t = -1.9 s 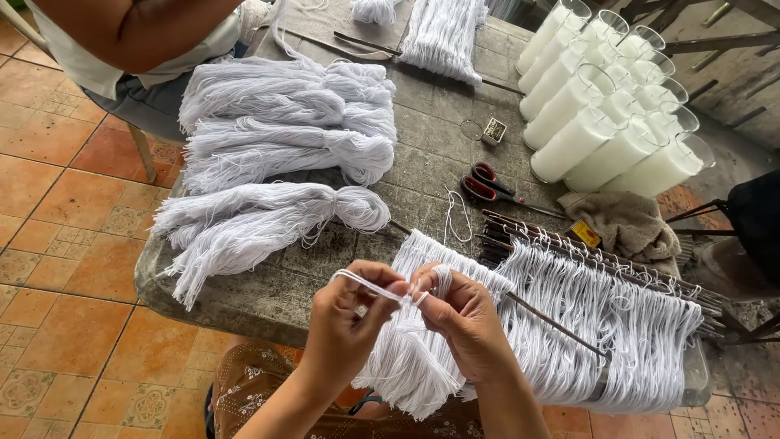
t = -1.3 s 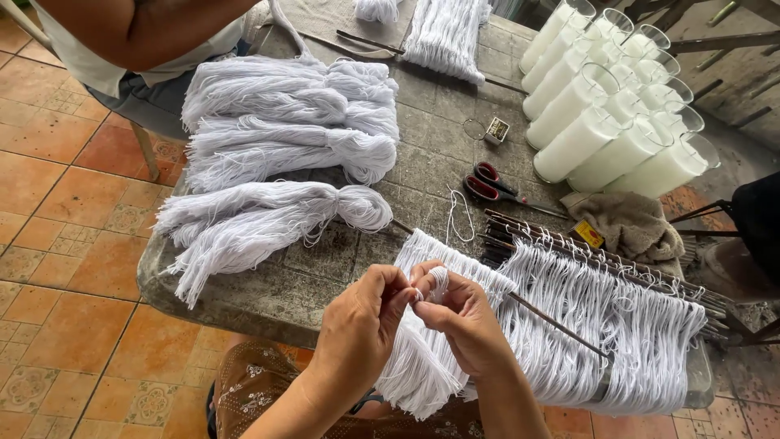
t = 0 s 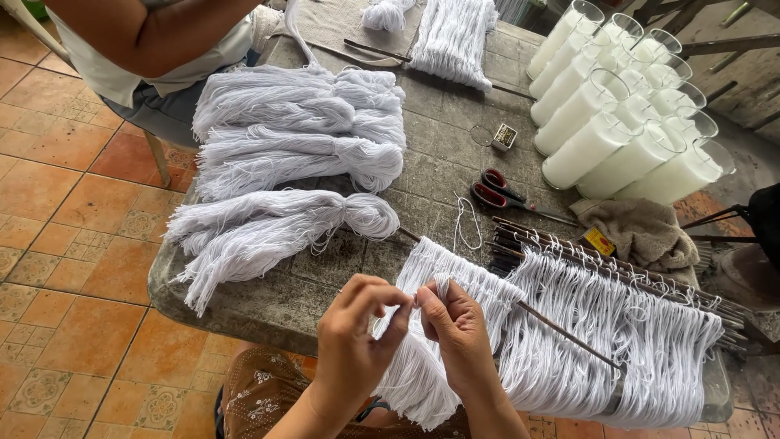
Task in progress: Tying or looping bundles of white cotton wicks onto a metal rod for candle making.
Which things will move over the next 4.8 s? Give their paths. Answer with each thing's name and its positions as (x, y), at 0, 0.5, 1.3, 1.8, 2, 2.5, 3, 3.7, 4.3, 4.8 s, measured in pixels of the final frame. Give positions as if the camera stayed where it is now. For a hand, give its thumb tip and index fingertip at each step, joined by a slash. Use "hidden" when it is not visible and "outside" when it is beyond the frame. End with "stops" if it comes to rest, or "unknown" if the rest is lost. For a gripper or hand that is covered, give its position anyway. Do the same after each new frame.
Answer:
bunch of looped white wicks: (440, 289) (437, 287) (432, 296) (422, 288) (420, 292) (417, 295) (422, 293) (409, 224) (448, 342) (483, 240)
white cotton wick strand: (412, 304) (411, 301) (393, 304) (402, 307) (389, 305) hidden hidden hidden hidden hidden
white cotton wick strand: hidden hidden hidden hidden hidden hidden hidden hidden (381, 280) (412, 263)
left hand: (411, 307)/(403, 304) (408, 303)/(402, 307) (382, 286)/(372, 278) (400, 316)/(396, 305) (377, 312)/(383, 294) (415, 315)/(397, 301) (384, 310)/(378, 289) (347, 219)/(350, 211) (334, 204)/(352, 206) (372, 272)/(387, 249)
right hand: (424, 294)/(420, 301) (421, 293)/(422, 308) (402, 312)/(402, 307) (409, 314)/(400, 302) (391, 313)/(396, 318) (436, 275)/(391, 263) (455, 268)/(405, 256) (369, 234)/(378, 230) (397, 298)/(402, 306) (450, 253)/(456, 241)

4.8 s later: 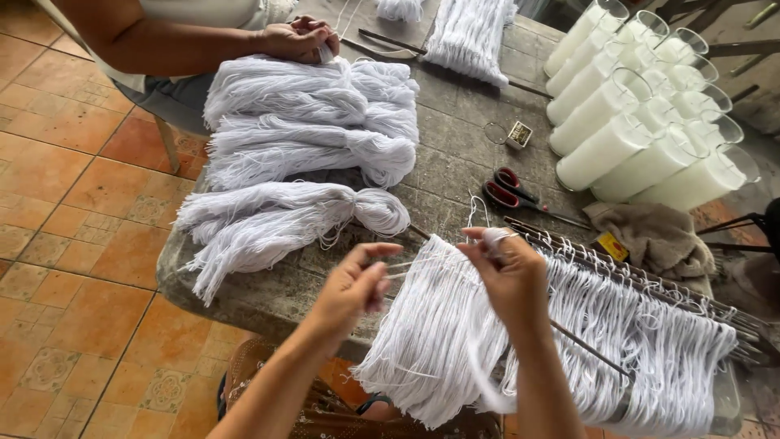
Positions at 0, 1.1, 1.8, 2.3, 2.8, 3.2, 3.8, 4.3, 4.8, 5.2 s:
bunch of looped white wicks: (495, 243) (357, 282) (361, 287) (382, 292) (380, 305) (428, 276) (428, 281) (452, 273) (452, 301) (478, 293)
white cotton wick strand: (420, 263) (347, 301) (324, 304) (427, 281) (426, 283) (400, 300) (398, 289) (402, 280) (396, 320) (382, 305)
left hand: (379, 271)/(396, 248) (329, 310)/(318, 306) (314, 307)/(307, 296) (333, 289)/(337, 283) (368, 297)/(365, 307) (384, 320)/(397, 334) (389, 291)/(390, 286) (407, 306)/(382, 249) (411, 321)/(416, 313) (431, 310)/(418, 291)
right hand: (460, 255)/(467, 243) (338, 316)/(342, 295) (337, 316)/(355, 310) (363, 301)/(349, 304) (358, 319)/(384, 338) (407, 281)/(402, 279) (392, 300)/(390, 283) (411, 281)/(411, 267) (408, 328)/(402, 322) (444, 313)/(442, 307)

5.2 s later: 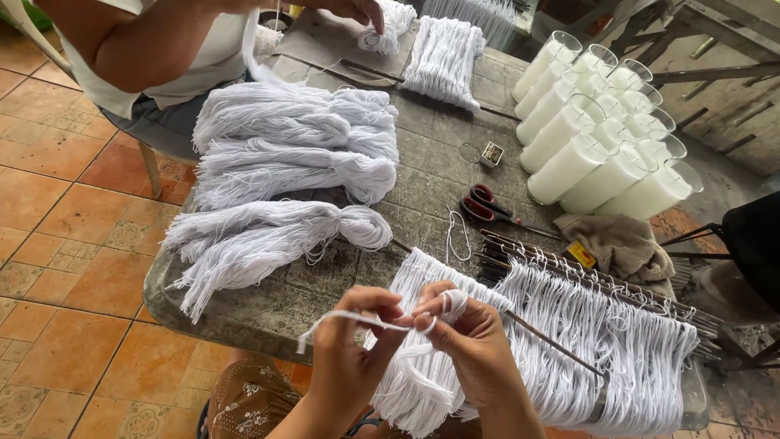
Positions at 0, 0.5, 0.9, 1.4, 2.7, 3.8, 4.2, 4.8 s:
bunch of looped white wicks: (452, 305) (450, 307) (441, 309) (428, 305) (428, 302) (481, 281) (404, 233) (380, 216)
white cotton wick strand: (363, 320) (413, 312) (410, 317) (403, 316) (400, 309) hidden hidden hidden
left hand: (409, 323)/(396, 305) (411, 315)/(405, 315) (415, 321)/(410, 308) (387, 308)/(390, 307) (397, 309)/(393, 312) (383, 305)/(401, 290) (344, 243)/(348, 234) (328, 238)/(336, 219)
right hand: (421, 325)/(420, 320) (416, 321)/(420, 317) (424, 317)/(432, 335) (420, 306)/(407, 324) (404, 315)/(398, 306) (506, 268)/(469, 254) (378, 245)/(381, 232) (367, 224)/(362, 221)

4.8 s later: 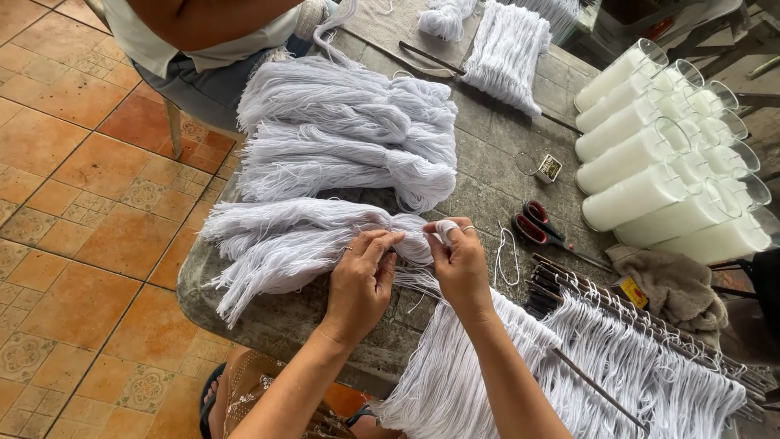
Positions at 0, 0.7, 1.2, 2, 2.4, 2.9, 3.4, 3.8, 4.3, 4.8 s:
bunch of looped white wicks: (445, 232) (441, 247) (510, 276) (582, 313) (550, 310) (385, 301) (446, 354) (459, 360) (486, 350) (599, 333)
white cotton wick strand: hidden hidden (444, 250) (491, 321) (426, 321) (375, 316) (426, 350) (446, 354) (534, 345) (454, 326)
left hand: (391, 254)/(404, 234) (390, 251)/(401, 230) (388, 253)/(399, 230) (429, 341)/(449, 311) (322, 307)/(331, 298) (360, 317)/(349, 314) (428, 371)/(422, 342) (446, 355)/(448, 344) (476, 378)/(453, 313) (412, 341)/(404, 333)
right hand: (428, 239)/(423, 234) (424, 244)/(423, 244) (470, 265)/(473, 266) (552, 329)/(555, 321) (523, 331)/(526, 312) (363, 323)/(371, 307) (429, 363)/(422, 368) (440, 369)/(437, 384) (456, 366)/(458, 348) (561, 324)/(582, 310)

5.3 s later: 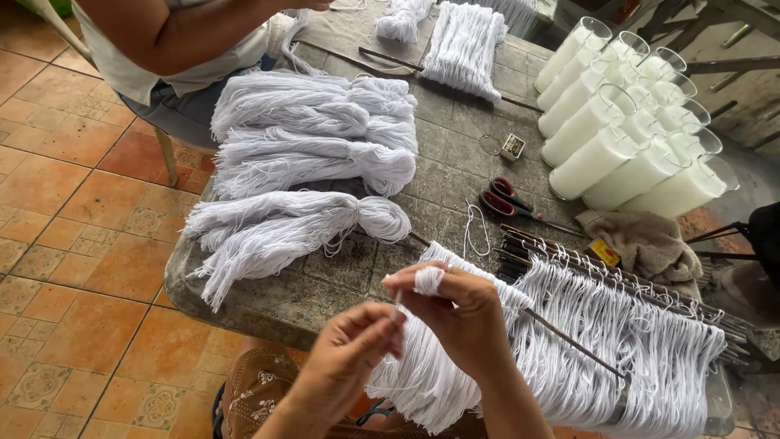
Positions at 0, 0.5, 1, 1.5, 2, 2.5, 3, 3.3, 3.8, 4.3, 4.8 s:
bunch of looped white wicks: (428, 280) (462, 304) (465, 299) (450, 300) (437, 302) (436, 295) (426, 304) (427, 302) (440, 295) (446, 299) (442, 303)
white cotton wick strand: (399, 305) (374, 380) (435, 307) (426, 300) (419, 313) (418, 302) (414, 317) (416, 309) hidden hidden hidden
left hand: (389, 330)/(399, 323) (422, 308)/(425, 306) (433, 318)/(424, 316) (426, 311)/(428, 303) (398, 304)/(390, 310) (414, 307)/(399, 290) (406, 311)/(400, 303) (411, 315)/(404, 305) (419, 315)/(413, 312) (423, 318)/(415, 316) (424, 313)/(416, 305)
right hand: (397, 297)/(389, 283) (435, 318)/(431, 308) (438, 310)/(439, 302) (436, 305)/(432, 312) (435, 306)/(421, 310) (438, 312)/(408, 309) (422, 324)/(397, 311) (415, 319)/(411, 310) (479, 283)/(424, 265) (505, 280)/(438, 259) (486, 293)/(428, 272)

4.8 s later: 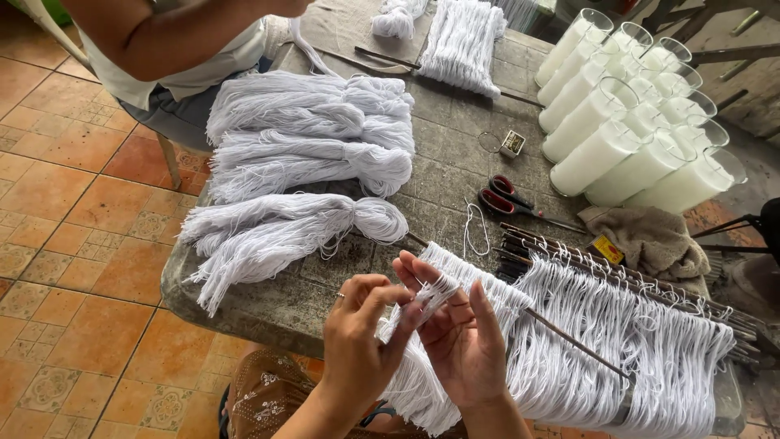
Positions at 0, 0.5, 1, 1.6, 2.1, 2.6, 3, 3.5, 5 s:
bunch of looped white wicks: (434, 296) (510, 272) (405, 199) (444, 373) (527, 263) (509, 277) (351, 274) (354, 272) (467, 298)
white cotton wick strand: hidden hidden hidden (413, 387) (408, 273) (379, 281) (335, 291) (323, 292) (389, 299)
left hand: (416, 306)/(408, 299) (366, 285)/(382, 273) (349, 228)/(355, 213) (340, 230)/(349, 207) (332, 283)/(349, 266) (301, 289)/(296, 288) (323, 297)/(312, 300) (295, 288)/(290, 284) (414, 327)/(421, 327)
right hand: (477, 285)/(419, 265) (560, 264)/(524, 249) (376, 213)/(387, 204) (416, 315)/(419, 308) (495, 256)/(502, 248) (525, 262)/(504, 243) (328, 296)/(330, 286) (326, 302)/(332, 286) (415, 318)/(410, 313)

